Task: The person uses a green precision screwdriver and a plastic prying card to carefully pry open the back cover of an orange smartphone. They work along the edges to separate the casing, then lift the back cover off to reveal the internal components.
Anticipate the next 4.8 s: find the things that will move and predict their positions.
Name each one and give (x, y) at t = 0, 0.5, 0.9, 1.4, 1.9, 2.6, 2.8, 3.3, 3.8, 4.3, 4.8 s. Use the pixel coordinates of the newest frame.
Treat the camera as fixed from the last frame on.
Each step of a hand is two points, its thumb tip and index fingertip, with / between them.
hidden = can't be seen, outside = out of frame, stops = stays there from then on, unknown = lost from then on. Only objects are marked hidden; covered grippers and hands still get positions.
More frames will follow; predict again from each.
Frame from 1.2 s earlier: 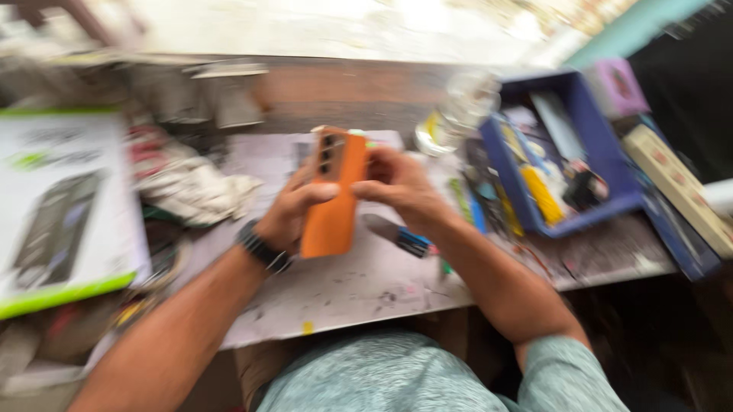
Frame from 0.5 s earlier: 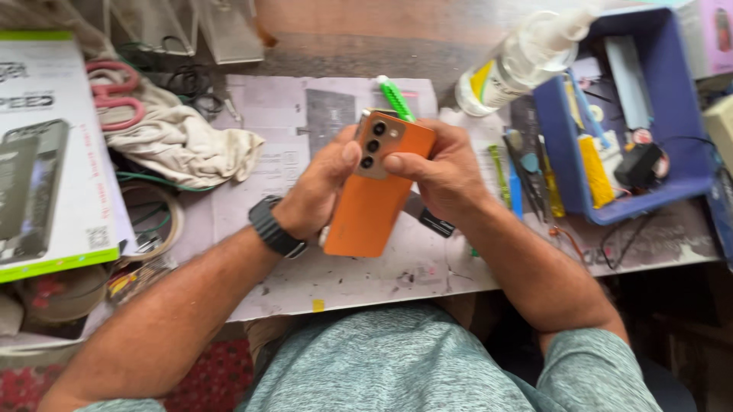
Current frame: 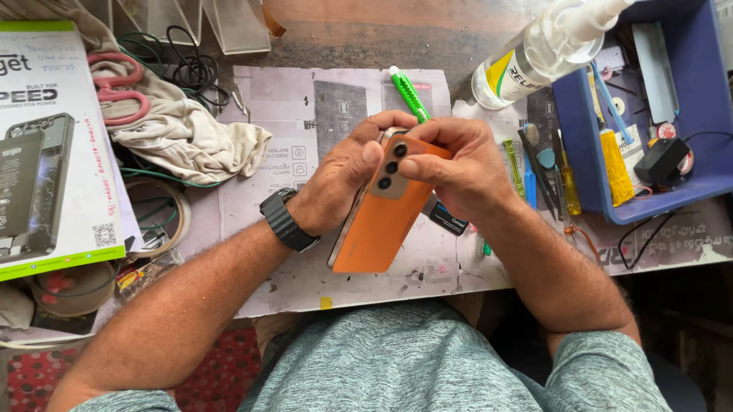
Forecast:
left hand: (374, 147)/(410, 122) (373, 139)/(405, 132) (376, 139)/(401, 136) (360, 128)/(386, 135) (362, 131)/(386, 139) (361, 131)/(384, 139) (361, 131)/(384, 138) (359, 131)/(383, 140) (360, 131)/(383, 142) (359, 132)/(384, 144) (353, 131)/(383, 143)
right hand: (410, 164)/(404, 148) (405, 160)/(403, 150) (406, 160)/(403, 149) (392, 173)/(398, 155) (393, 174)/(397, 156) (393, 175)/(399, 155) (392, 174)/(400, 156) (391, 175)/(400, 156) (393, 175)/(402, 155) (393, 176)/(399, 156) (404, 168)/(399, 154)

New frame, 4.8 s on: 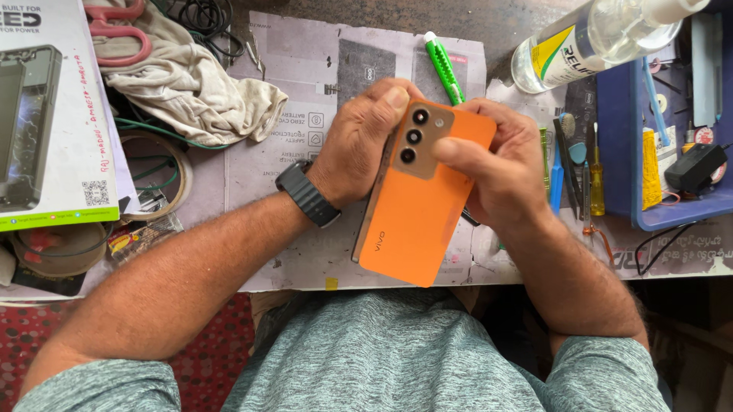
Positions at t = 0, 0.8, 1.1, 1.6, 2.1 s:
orange phone back cover: (423, 195) (377, 175) (351, 168) (325, 161) (391, 172)
smartphone body with black internals: (415, 189) (404, 173) (390, 164) (388, 168) (390, 180)
left hand: (396, 95)/(424, 113) (366, 65)/(434, 89) (354, 64)/(429, 76) (354, 67)/(427, 81) (359, 75)/(428, 84)
right hand: (449, 145)/(444, 128) (369, 218)/(366, 191) (362, 255)/(351, 208) (362, 273)/(346, 205) (392, 217)/(414, 204)

